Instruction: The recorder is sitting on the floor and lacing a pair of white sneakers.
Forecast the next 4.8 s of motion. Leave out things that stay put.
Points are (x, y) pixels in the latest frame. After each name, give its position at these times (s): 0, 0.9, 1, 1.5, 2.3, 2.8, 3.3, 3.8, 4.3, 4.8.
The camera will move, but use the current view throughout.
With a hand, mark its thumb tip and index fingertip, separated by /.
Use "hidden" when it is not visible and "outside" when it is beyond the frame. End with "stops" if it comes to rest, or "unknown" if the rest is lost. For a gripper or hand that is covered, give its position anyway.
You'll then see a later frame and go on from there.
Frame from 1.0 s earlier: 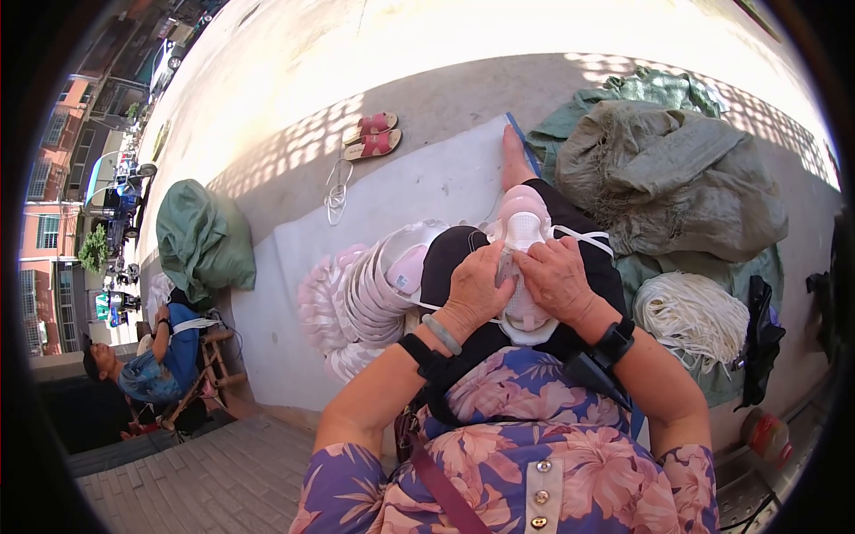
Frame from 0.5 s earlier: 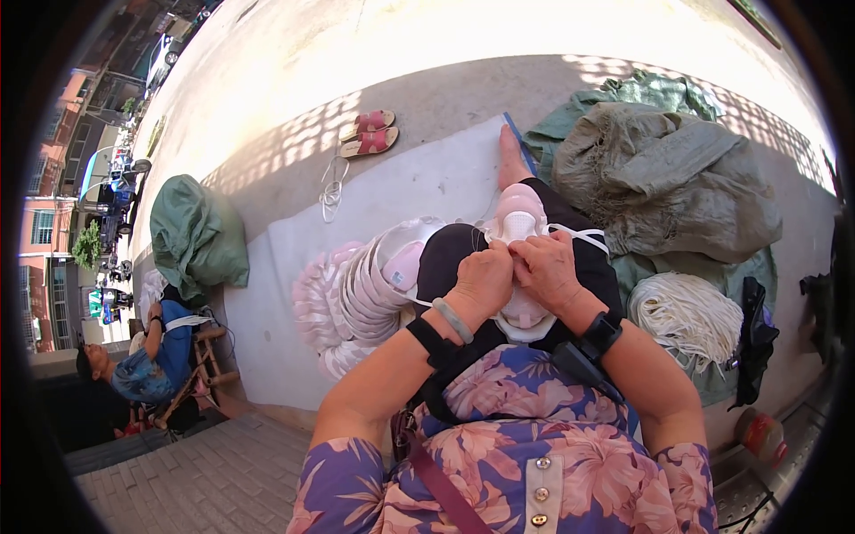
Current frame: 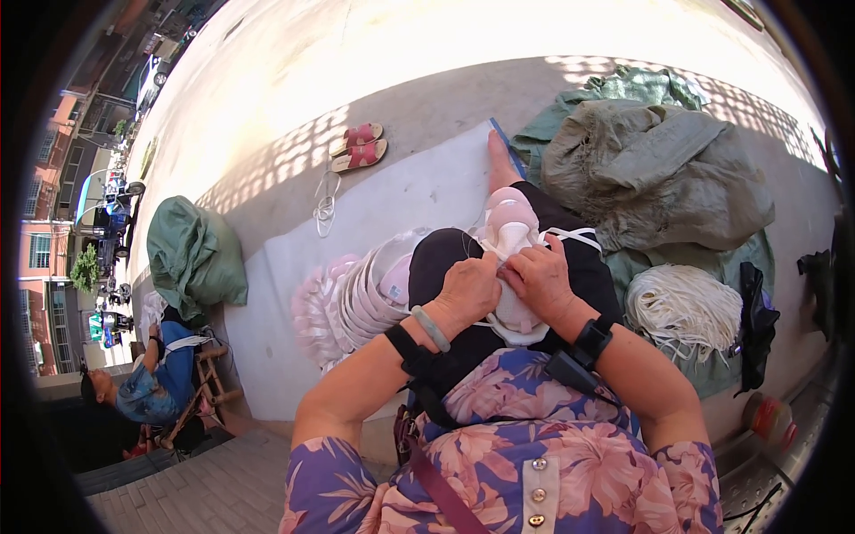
white shoelace: (537, 238) (531, 268) (538, 266) (531, 254) (542, 246) (544, 242) (521, 263) (504, 265) (502, 267) (513, 267)
left hand: (492, 279)/(487, 269) (489, 275)/(483, 263) (493, 274)/(487, 263) (509, 259)/(494, 243) (520, 260)/(502, 216) (532, 265)/(529, 261) (490, 301)/(482, 307) (300, 348)/(307, 358) (219, 326)/(233, 336) (260, 354)/(270, 367)
right hand: (506, 273)/(514, 270) (630, 327)/(636, 338) (664, 354)/(668, 361) (571, 284)/(583, 266) (545, 275)/(543, 255) (547, 270)/(536, 263) (546, 279)/(548, 234) (547, 252)/(553, 230) (550, 232)/(552, 234) (564, 229)/(556, 234)

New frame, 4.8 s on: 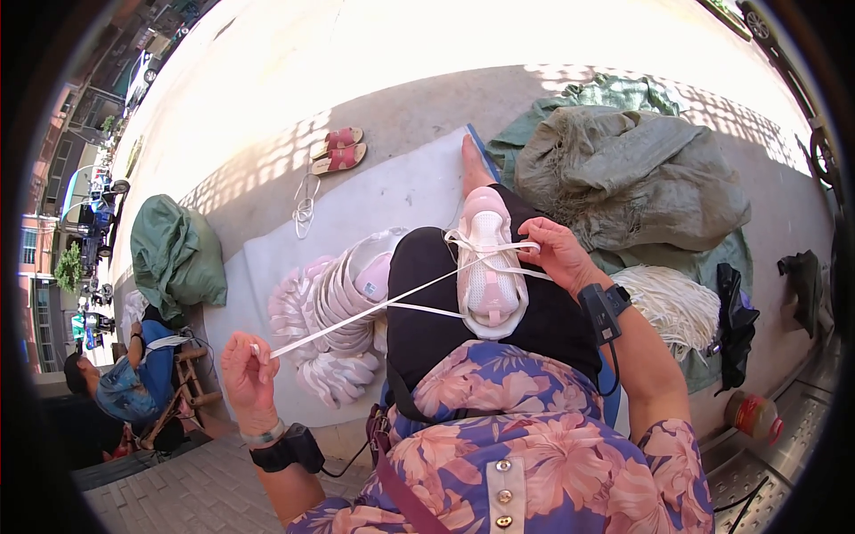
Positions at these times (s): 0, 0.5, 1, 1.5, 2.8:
left hand: (235, 342)/(245, 355) (276, 332)/(284, 343) (458, 242)/(459, 256) (457, 234)/(457, 244) (469, 263)/(469, 259)
right hand: (531, 225)/(523, 230) (511, 233)/(507, 229) (522, 282)/(527, 253) (545, 295)/(541, 292) (608, 362)/(598, 352)

